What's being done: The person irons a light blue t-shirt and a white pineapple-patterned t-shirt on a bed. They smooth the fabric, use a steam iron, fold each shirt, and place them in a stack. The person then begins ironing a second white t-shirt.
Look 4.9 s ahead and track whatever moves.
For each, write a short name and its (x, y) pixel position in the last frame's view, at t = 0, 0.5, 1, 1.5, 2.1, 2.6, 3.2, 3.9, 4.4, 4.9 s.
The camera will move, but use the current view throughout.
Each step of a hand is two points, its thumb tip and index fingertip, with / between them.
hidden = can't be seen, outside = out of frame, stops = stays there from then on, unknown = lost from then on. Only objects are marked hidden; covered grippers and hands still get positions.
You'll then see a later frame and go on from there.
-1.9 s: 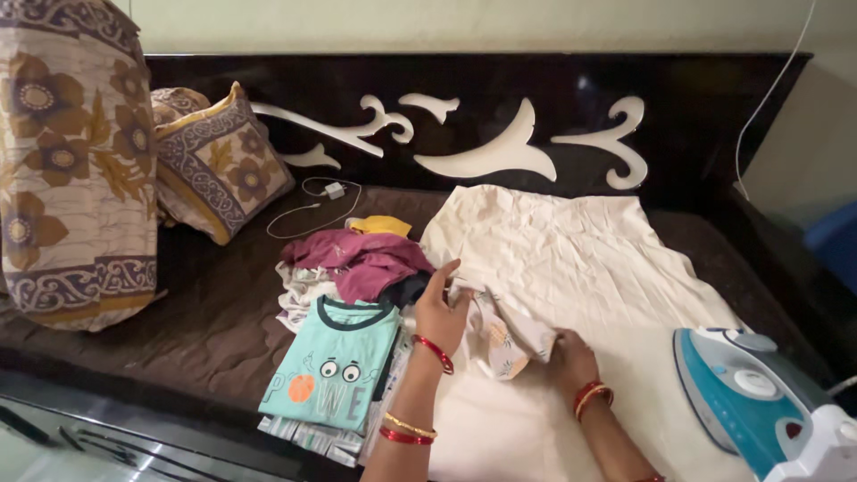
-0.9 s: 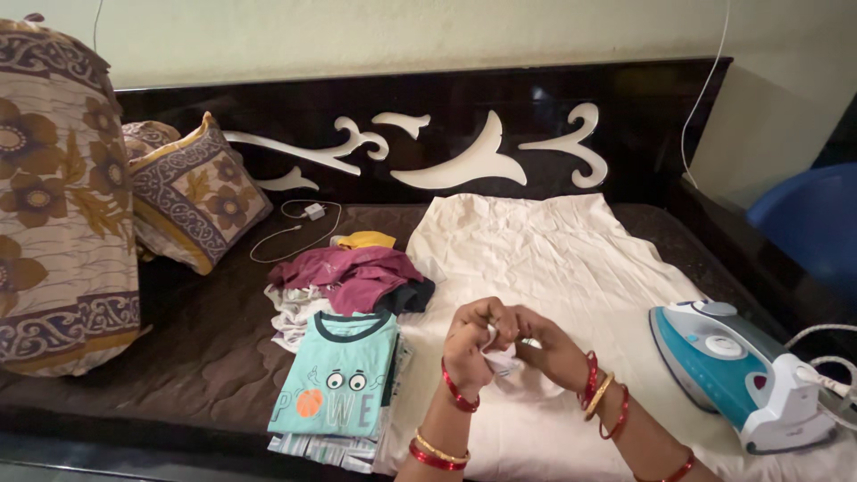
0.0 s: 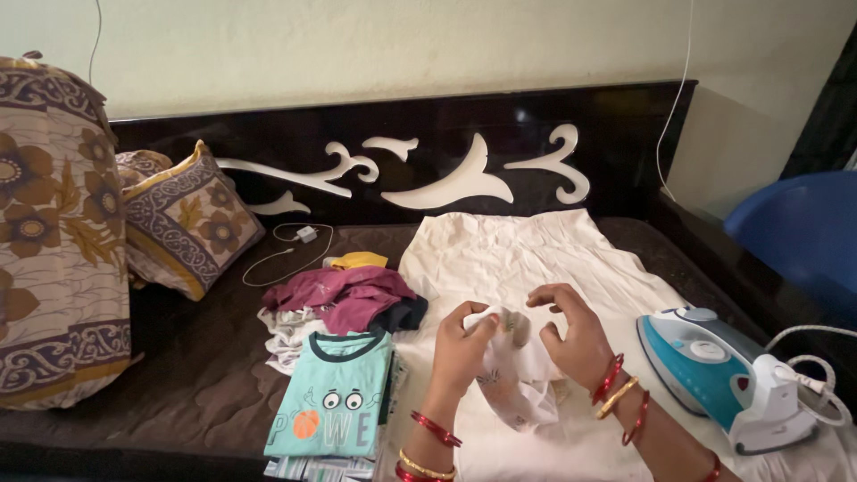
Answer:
white pineapple-patterned t-shirt: (518, 368) (514, 371) (519, 374) (532, 351) (572, 325) (602, 281) (611, 321) (540, 357) (537, 358) (545, 353)
left hand: (495, 318)/(496, 317) (486, 309)/(486, 310) (483, 306)/(488, 307) (507, 319)/(496, 310) (506, 350)/(498, 339) (490, 223)/(479, 220) (495, 204)/(482, 206) (461, 278)/(458, 279) (496, 309)/(485, 288) (473, 388)/(459, 389)
right hand: (545, 326)/(532, 302) (531, 343)/(530, 325) (550, 336)/(549, 325) (566, 288)/(564, 275) (652, 232)/(652, 224) (760, 190)/(759, 187) (737, 180)/(729, 174) (595, 278)/(593, 282) (573, 323)/(562, 308) (650, 398)/(643, 385)

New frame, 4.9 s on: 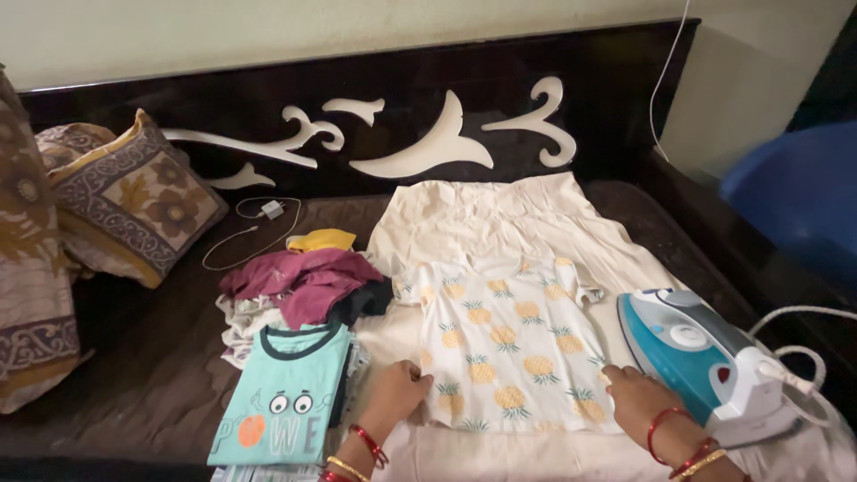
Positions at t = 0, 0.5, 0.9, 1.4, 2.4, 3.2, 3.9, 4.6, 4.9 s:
left hand: (429, 381)/(416, 381) (428, 386)/(418, 381) (421, 410)/(413, 402) (501, 364)/(489, 340) (408, 296)/(407, 293) (524, 331)/(485, 302) (520, 335)/(485, 302) (519, 331)/(482, 301) (509, 348)/(474, 315)
right hand: (614, 392)/(609, 377) (604, 396)/(618, 369) (623, 406)/(620, 387) (540, 375)/(543, 348) (525, 386)/(540, 349) (554, 310)/(556, 303) (500, 302)/(516, 279) (516, 317)/(522, 292) (553, 370)/(555, 338)

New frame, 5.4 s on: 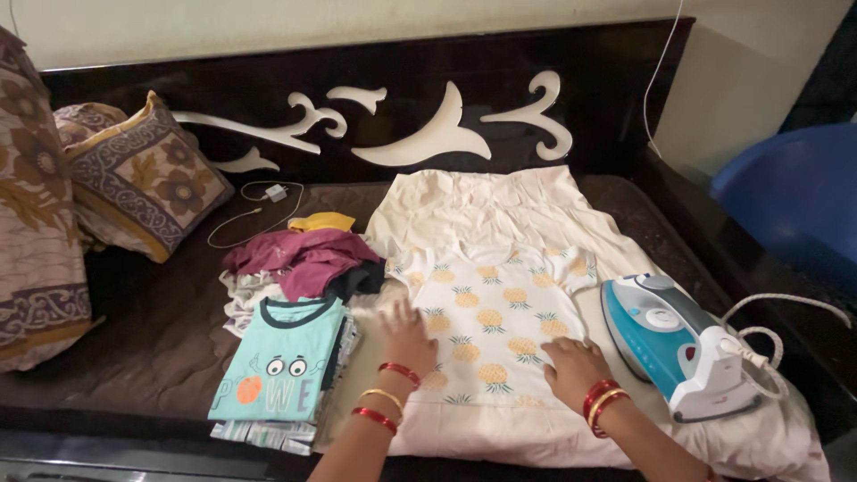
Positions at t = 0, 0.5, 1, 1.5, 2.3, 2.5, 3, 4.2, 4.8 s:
teal and white steam iron: (674, 344) (674, 344) (674, 344) (662, 335) (458, 281) (458, 275) (484, 355) (522, 328) (480, 276)
left hand: (436, 344)/(414, 311) (546, 366)/(530, 323) (523, 416)/(513, 377) (468, 371)/(446, 331) (471, 387)/(447, 344) (471, 387)/(446, 341) (402, 353)/(395, 358) (472, 361)/(447, 317) (475, 369)/(443, 324)
right hand: (549, 371)/(543, 349) (550, 412)/(545, 415) (625, 294)/(627, 286) (629, 285)/(658, 287) (442, 246)/(465, 238) (448, 242)/(464, 230) (462, 327)/(476, 303) (516, 301)/(522, 282) (486, 243)/(489, 235)

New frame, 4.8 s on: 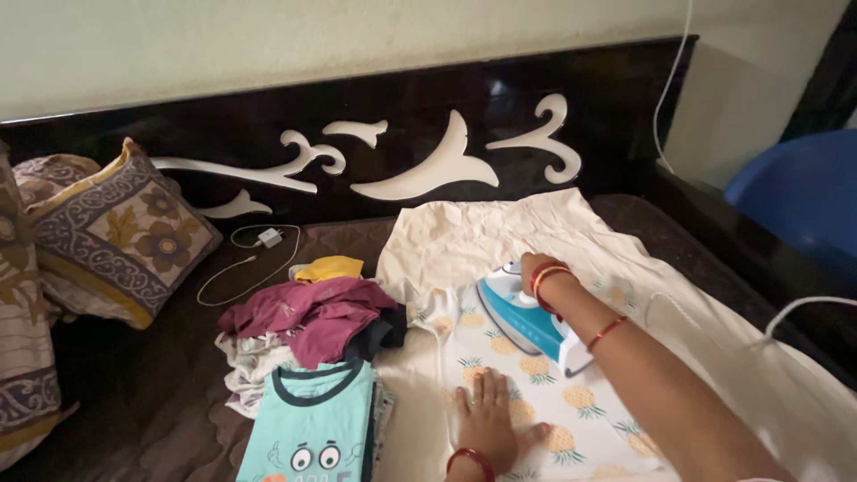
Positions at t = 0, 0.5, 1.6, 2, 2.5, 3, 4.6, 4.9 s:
teal and white steam iron: (533, 316) (651, 419) (601, 330) (588, 316) (609, 347) (593, 326) (761, 361) (761, 361)
left hand: (548, 428)/(498, 374) (538, 423)/(493, 370) (544, 428)/(513, 378) stops
right hand: (534, 279)/(533, 269) (655, 383)/(650, 359) (610, 299)/(611, 299) (596, 288)/(595, 285) (614, 303)/(615, 295) (596, 287)/(597, 285) (663, 409)/(673, 368) (671, 417)/(688, 383)

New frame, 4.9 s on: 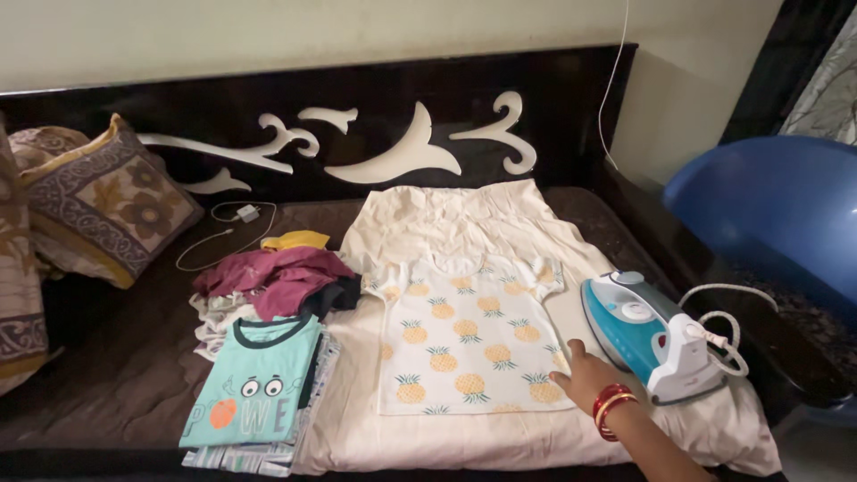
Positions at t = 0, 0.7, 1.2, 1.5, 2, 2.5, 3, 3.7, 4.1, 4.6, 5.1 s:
white pineapple-patterned t-shirt: (469, 333) (465, 333) (462, 311) (497, 306) (530, 257) (513, 262) (476, 228) (475, 303) (475, 337) stops
left hand: outside (555, 362)/(544, 337) (554, 269)/(563, 255) (509, 214)/(528, 199) (401, 191)/(408, 156) (377, 162)/(388, 167) (373, 162)/(378, 158) (386, 356)/(391, 349) (374, 412)/(383, 405) (478, 416)/(468, 394) (382, 287)/(382, 287)
right hand: (553, 376)/(573, 348) (561, 345)/(567, 328) (511, 377)/(519, 349) (533, 355)/(540, 346) (630, 200)/(636, 197) (656, 161)/(654, 162) (568, 141)/(567, 139) (569, 344)/(567, 337) (592, 400)/(576, 402) (516, 385)/(512, 355) (511, 384)/(510, 362)

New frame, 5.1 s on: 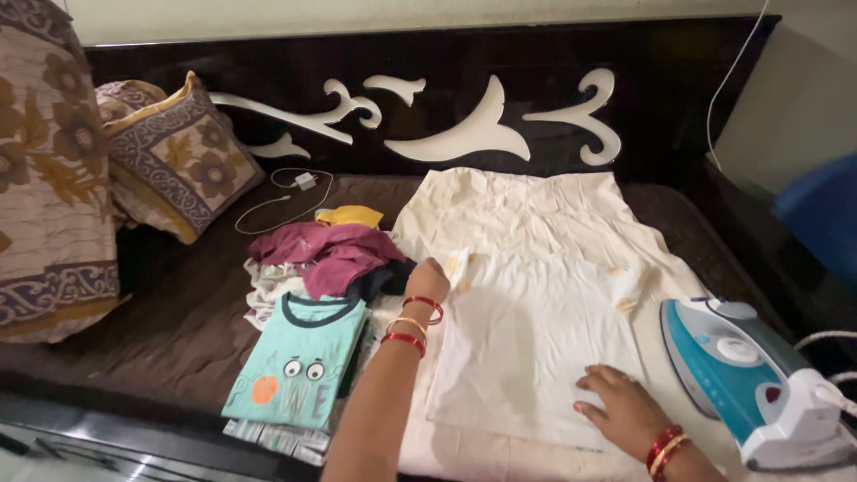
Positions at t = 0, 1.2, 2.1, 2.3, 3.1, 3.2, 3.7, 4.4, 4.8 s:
teal and white steam iron: (750, 379) (750, 379) (750, 379) (750, 379) (750, 379) (750, 379) (750, 379) (750, 379) (732, 373)
left hand: (442, 273)/(441, 272) (537, 305)/(517, 275) (549, 322)/(519, 286) unknown
right hand: (578, 406)/(579, 380) (572, 399)/(573, 378) (595, 261)/(595, 256) (593, 273)/(595, 264) (576, 280)/(588, 262) (546, 299)/(563, 277) (581, 374)/(592, 347) (704, 340)/(688, 336) (712, 327)/(754, 325)

